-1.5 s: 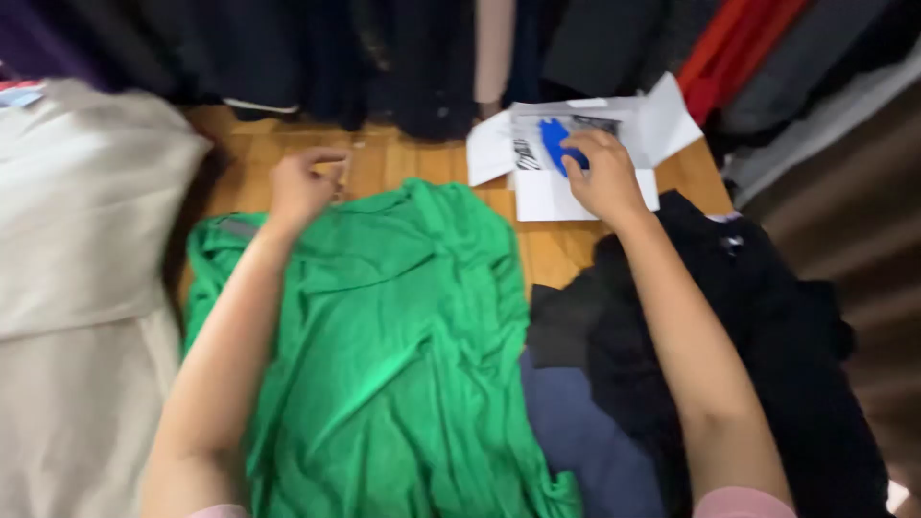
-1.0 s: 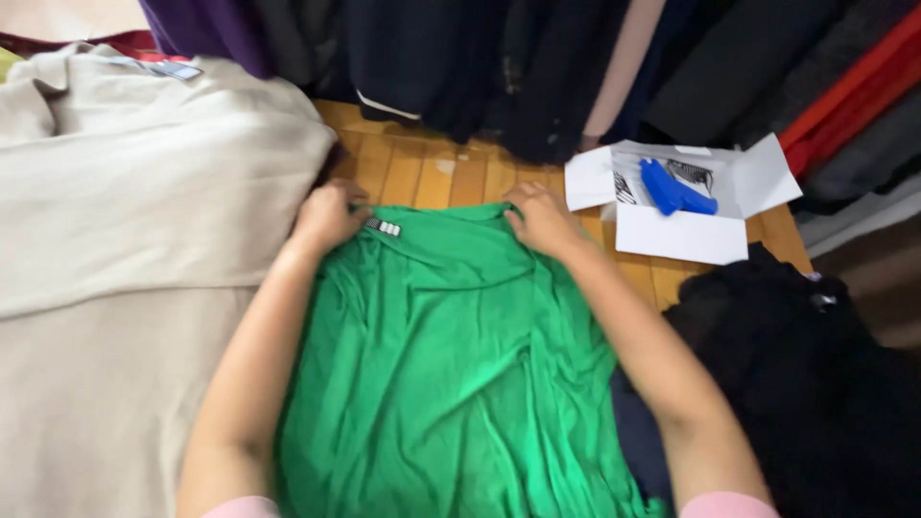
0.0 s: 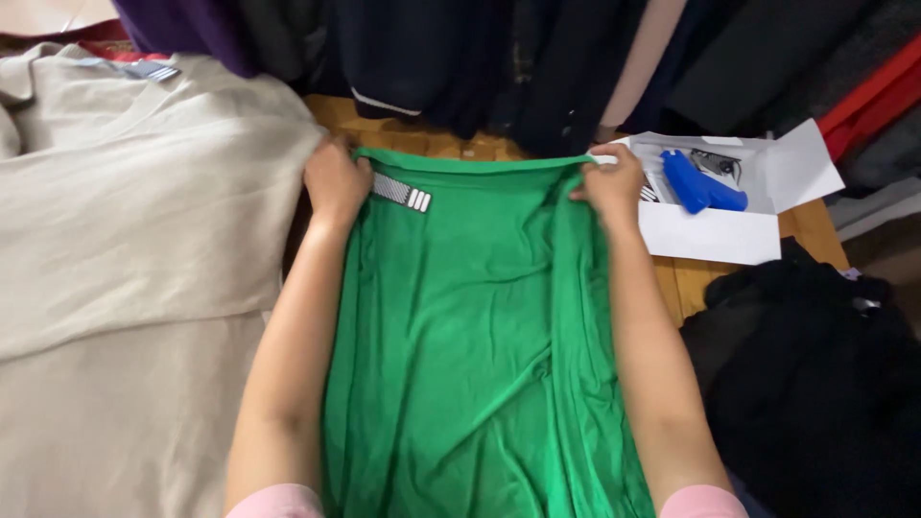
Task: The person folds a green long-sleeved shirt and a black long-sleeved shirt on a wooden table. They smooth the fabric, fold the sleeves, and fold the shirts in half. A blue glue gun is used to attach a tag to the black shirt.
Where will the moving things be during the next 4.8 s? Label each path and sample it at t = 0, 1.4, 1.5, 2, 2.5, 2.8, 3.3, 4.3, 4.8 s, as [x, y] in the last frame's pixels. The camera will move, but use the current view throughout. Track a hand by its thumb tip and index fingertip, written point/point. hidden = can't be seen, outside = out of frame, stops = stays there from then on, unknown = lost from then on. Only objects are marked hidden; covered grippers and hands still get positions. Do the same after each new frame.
green long-sleeved shirt: [475, 338] [483, 346] [484, 352] [474, 364] [482, 360] [487, 354] [478, 338] [469, 379] [481, 373]
left hand: [364, 156]/[350, 146] [383, 163]/[380, 172] [362, 157]/[379, 178] [386, 257]/[372, 241] [340, 231]/[339, 208] [374, 200]/[358, 201] [356, 174]/[347, 176] [352, 321]/[327, 323] [350, 300]/[340, 281]
right hand: [590, 167]/[592, 150] [415, 245]/[417, 237] [421, 243]/[423, 238] [382, 216]/[401, 222] [475, 203]/[475, 202] [448, 194]/[457, 192] [450, 150]/[456, 146] [388, 347]/[401, 341] [450, 278]/[446, 279]

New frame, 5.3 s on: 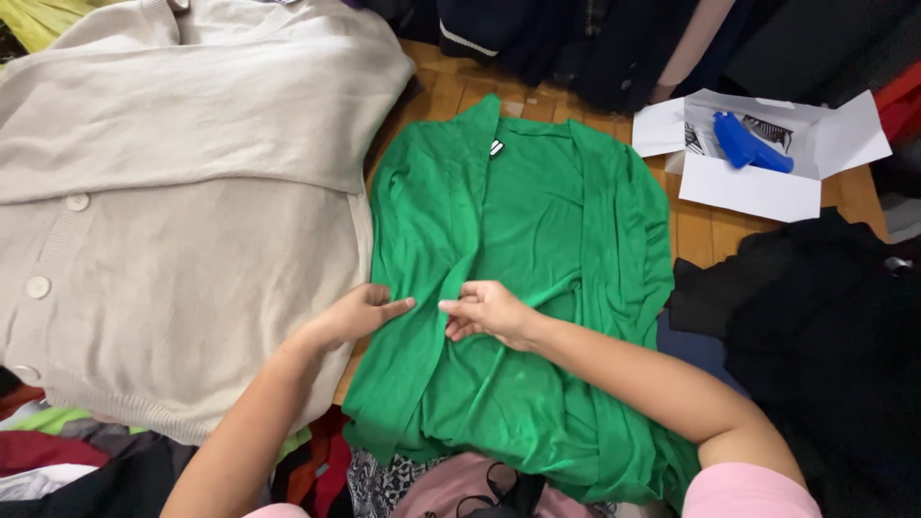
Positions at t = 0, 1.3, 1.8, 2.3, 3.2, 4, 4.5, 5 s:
green long-sleeved shirt: [518, 288] [517, 297] [509, 290] [509, 290] [526, 268] [510, 284] [507, 269] [495, 273]
left hand: [406, 300]/[394, 317] [367, 312]/[360, 318] [452, 260]/[447, 240] [575, 162]/[567, 162] [553, 112]/[546, 106] [557, 145]/[531, 118] [540, 105]/[535, 93] [555, 188]/[515, 194]
right hand: [443, 306]/[445, 301] [475, 351]/[459, 332] [590, 246]/[586, 239] [654, 177]/[654, 169] [684, 134]/[691, 127] [659, 241]/[681, 252] [824, 202]/[820, 198] [628, 251]/[632, 254]

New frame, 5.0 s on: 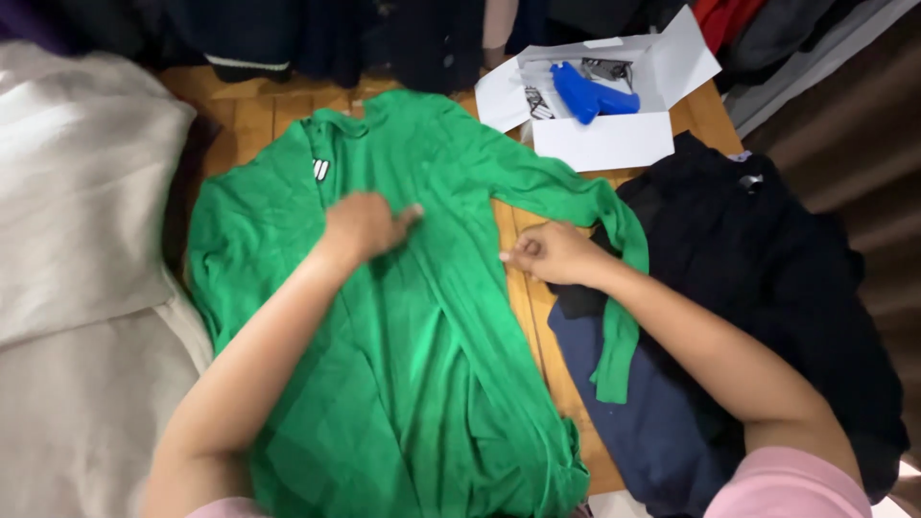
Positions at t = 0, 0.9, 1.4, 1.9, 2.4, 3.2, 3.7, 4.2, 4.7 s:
green long-sleeved shirt: [396, 302] [396, 302] [388, 319] [369, 318] [371, 327] [397, 322] [409, 308] [404, 302] [406, 301]
left hand: [417, 206]/[379, 221] [431, 241]/[418, 275] [415, 235]/[426, 231] [366, 283]/[349, 281] [387, 338]/[389, 332] [286, 206]/[276, 191] [267, 183]/[247, 173] [270, 185]/[249, 181] [316, 182]/[278, 176]
right hand: [510, 257]/[517, 256] [526, 217]/[525, 214] [519, 259]/[515, 256] [472, 300]/[469, 291] [501, 325]/[491, 330] [438, 245]/[454, 228] [431, 293]/[440, 296] [426, 133]/[439, 104] [427, 167]/[450, 157]

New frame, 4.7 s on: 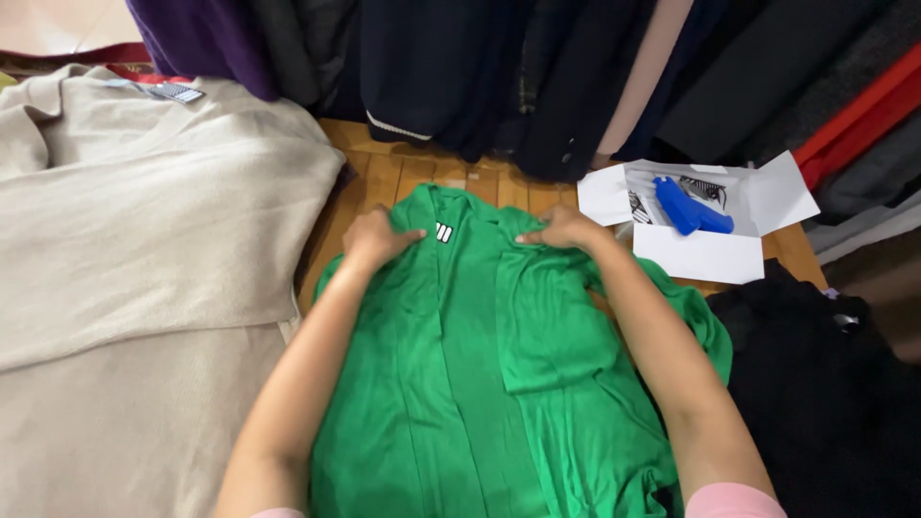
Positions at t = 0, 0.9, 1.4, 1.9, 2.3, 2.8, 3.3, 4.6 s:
green long-sleeved shirt: [482, 360] [428, 336] [97, 307] [77, 224] [223, 272] [121, 279] [43, 292] [99, 325]
left hand: [423, 234]/[387, 222] [254, 46]/[248, 78] unknown
right hand: [519, 239]/[539, 234] [545, 78]/[555, 80] outside [246, 2]/outside [286, 104]/[286, 106] [117, 101]/[120, 90] outside outside

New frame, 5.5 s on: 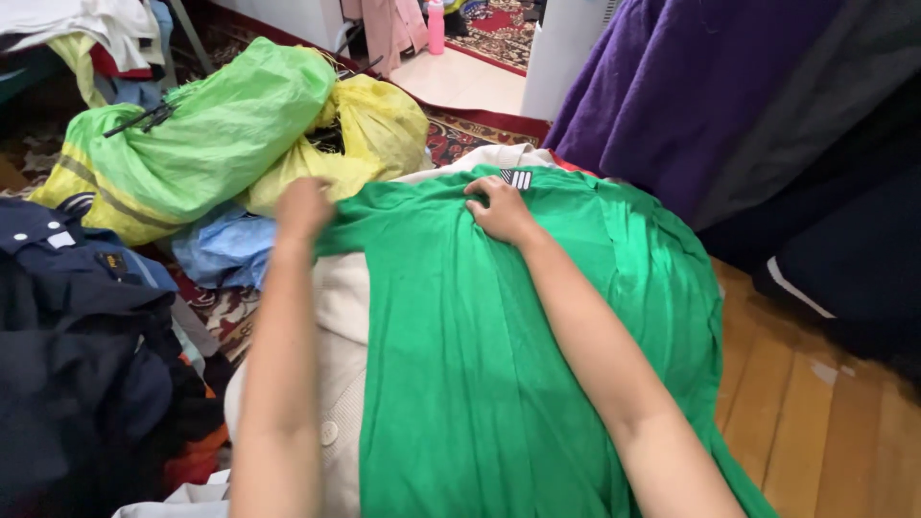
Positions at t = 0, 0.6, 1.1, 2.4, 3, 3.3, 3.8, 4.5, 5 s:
green long-sleeved shirt: [518, 345] [552, 336] [552, 336] [556, 280] [547, 334] [541, 341] [535, 394] [557, 405] [538, 362]
left hand: [327, 184]/[334, 174] [463, 190]/[449, 183] [455, 165]/[450, 164] [462, 71]/[460, 71] [503, 178]/[485, 169] [460, 193]/[454, 193] [415, 283]/[388, 263] [406, 206]/[397, 203] [404, 203]/[401, 193]
right hand: [470, 204]/[465, 194] [643, 208]/[659, 192] [678, 173]/[683, 169] [707, 117]/[704, 101] [600, 203]/[623, 199] [619, 220]/[640, 219] [699, 350]/[702, 334] [726, 383]/[702, 399] [690, 297]/[693, 288]

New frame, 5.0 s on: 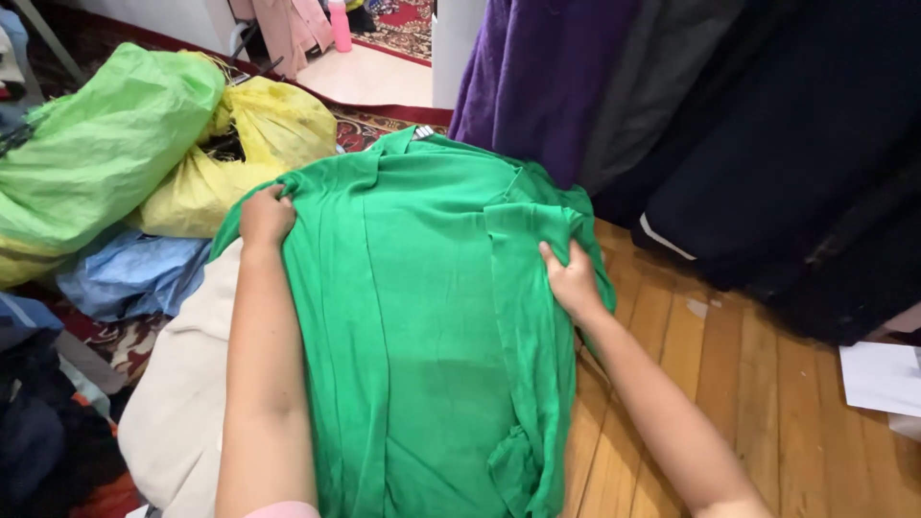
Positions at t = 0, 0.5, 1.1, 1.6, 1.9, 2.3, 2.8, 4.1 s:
green long-sleeved shirt: [432, 324] [425, 319] [414, 318] [374, 322] [389, 321] [369, 343] [390, 325] [374, 301]
left hand: [289, 192]/[286, 183] [280, 241]/[252, 218] [301, 362]/[298, 361] [117, 323]/[115, 319] [168, 378]/[165, 389] [60, 390]/[71, 388] [363, 382]/[347, 362] [364, 469]/[367, 426]
right hand: [546, 244]/[549, 236] [542, 270]/[548, 278] [520, 402]/[518, 377] [463, 471]/[468, 477] [464, 465]/[476, 473] [489, 501]/[488, 515] [515, 299]/[513, 294] [561, 123]/[553, 111]

